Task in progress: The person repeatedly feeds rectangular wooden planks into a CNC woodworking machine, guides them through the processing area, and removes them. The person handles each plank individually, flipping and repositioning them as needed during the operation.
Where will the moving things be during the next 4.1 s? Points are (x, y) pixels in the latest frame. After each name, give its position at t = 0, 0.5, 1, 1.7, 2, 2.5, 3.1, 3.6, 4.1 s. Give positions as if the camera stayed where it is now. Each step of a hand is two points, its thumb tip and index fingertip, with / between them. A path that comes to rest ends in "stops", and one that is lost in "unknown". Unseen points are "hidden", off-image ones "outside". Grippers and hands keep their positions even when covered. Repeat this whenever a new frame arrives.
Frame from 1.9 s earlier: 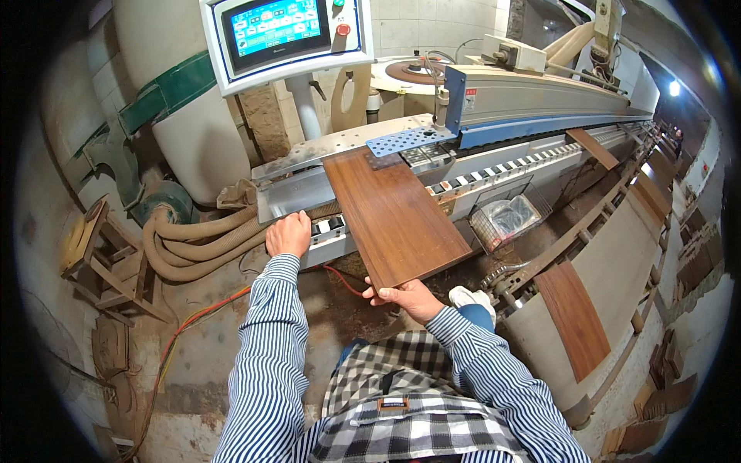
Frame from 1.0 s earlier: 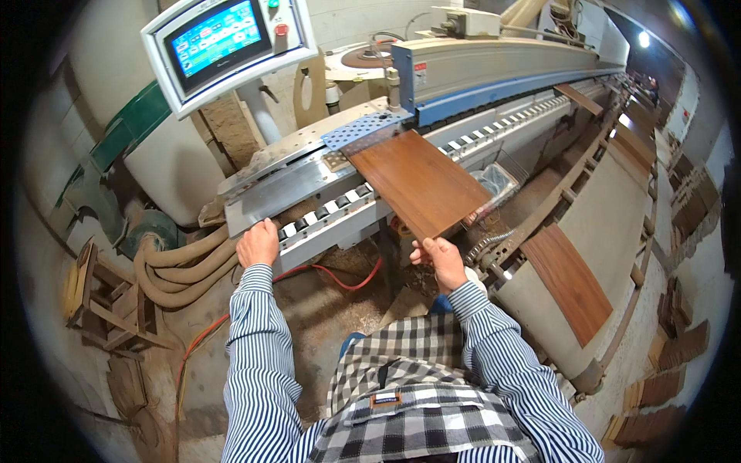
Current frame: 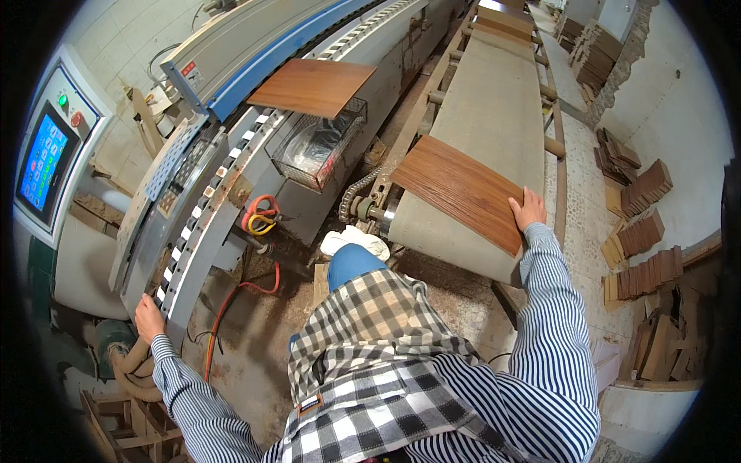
brown wood-grain plank: (461, 191) (464, 214) (438, 208) (174, 260) (151, 277) (157, 253) (209, 182) (334, 8) (334, 8)
right hand: (513, 200)/(528, 188) (515, 280)/(517, 283) (470, 265)/(464, 255) (249, 274)/(247, 257) (233, 312)/(229, 298) (246, 285)/(241, 277) (283, 214)/(286, 225) (398, 248)/(391, 259) (363, 252)/(365, 255)

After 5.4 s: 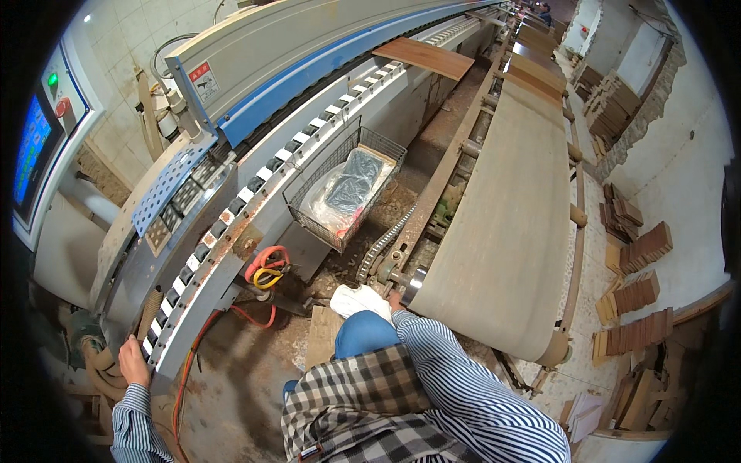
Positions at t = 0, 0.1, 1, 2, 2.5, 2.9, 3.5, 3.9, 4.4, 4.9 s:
right hand: (378, 296)/(384, 291) (379, 297)/(385, 292) (375, 303)/(381, 297) (357, 297)/(365, 296) (351, 296)/(359, 294) (377, 296)/(382, 295) (380, 294)/(386, 293) stops

